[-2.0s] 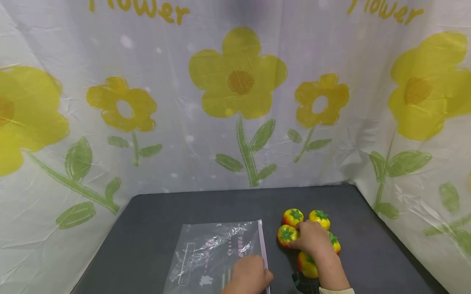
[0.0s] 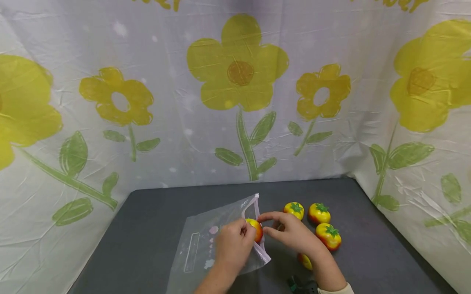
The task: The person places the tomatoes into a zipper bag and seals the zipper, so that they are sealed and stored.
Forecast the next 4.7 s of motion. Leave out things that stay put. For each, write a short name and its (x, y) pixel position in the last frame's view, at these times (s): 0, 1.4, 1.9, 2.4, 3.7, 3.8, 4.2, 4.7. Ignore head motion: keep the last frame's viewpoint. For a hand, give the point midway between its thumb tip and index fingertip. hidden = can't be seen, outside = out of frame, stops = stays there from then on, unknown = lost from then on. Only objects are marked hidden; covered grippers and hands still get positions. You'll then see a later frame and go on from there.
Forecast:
yellow-red tomato: (328, 237) (326, 236) (328, 223) (291, 218) (256, 236) stops
yellow-red tomato: (307, 259) (307, 259) (307, 259) (307, 259) (307, 259) (307, 259) (308, 256) (302, 240)
right hand: (257, 224) (325, 233) (327, 220) (291, 216) (299, 234) (305, 243) (307, 249) (300, 236)

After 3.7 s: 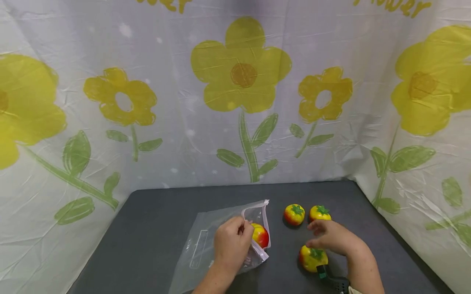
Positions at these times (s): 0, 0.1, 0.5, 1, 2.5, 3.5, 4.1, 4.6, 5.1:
yellow-red tomato: (313, 258) (313, 258) (310, 258) (304, 241) (256, 232) hidden hidden hidden hidden
yellow-red tomato: (319, 216) (319, 216) (319, 216) (319, 216) (319, 216) (319, 216) (321, 216) (320, 210) (278, 228)
right hand: (300, 235) (306, 244) (308, 251) (301, 238) (257, 227) (286, 209) (318, 215) (315, 210) (275, 228)

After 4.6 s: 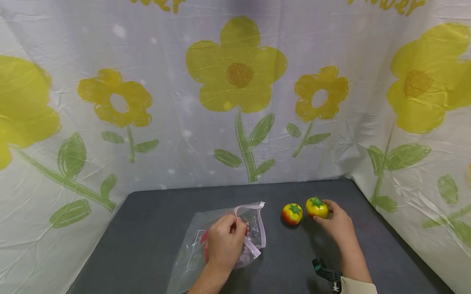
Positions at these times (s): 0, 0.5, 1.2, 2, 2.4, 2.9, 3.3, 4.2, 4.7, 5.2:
yellow-red tomato: (317, 209) (275, 228) (245, 241) (241, 247) (241, 247) (241, 247) (241, 247) hidden hidden hidden
yellow-red tomato: (292, 215) (292, 215) (292, 215) (292, 214) (292, 214) (290, 211) (278, 217) (247, 231) (246, 241) (246, 241)
right hand: (313, 209) (273, 228) (253, 234) (291, 212) (288, 213) (286, 210) (277, 213) (247, 229) (260, 249) (253, 262)

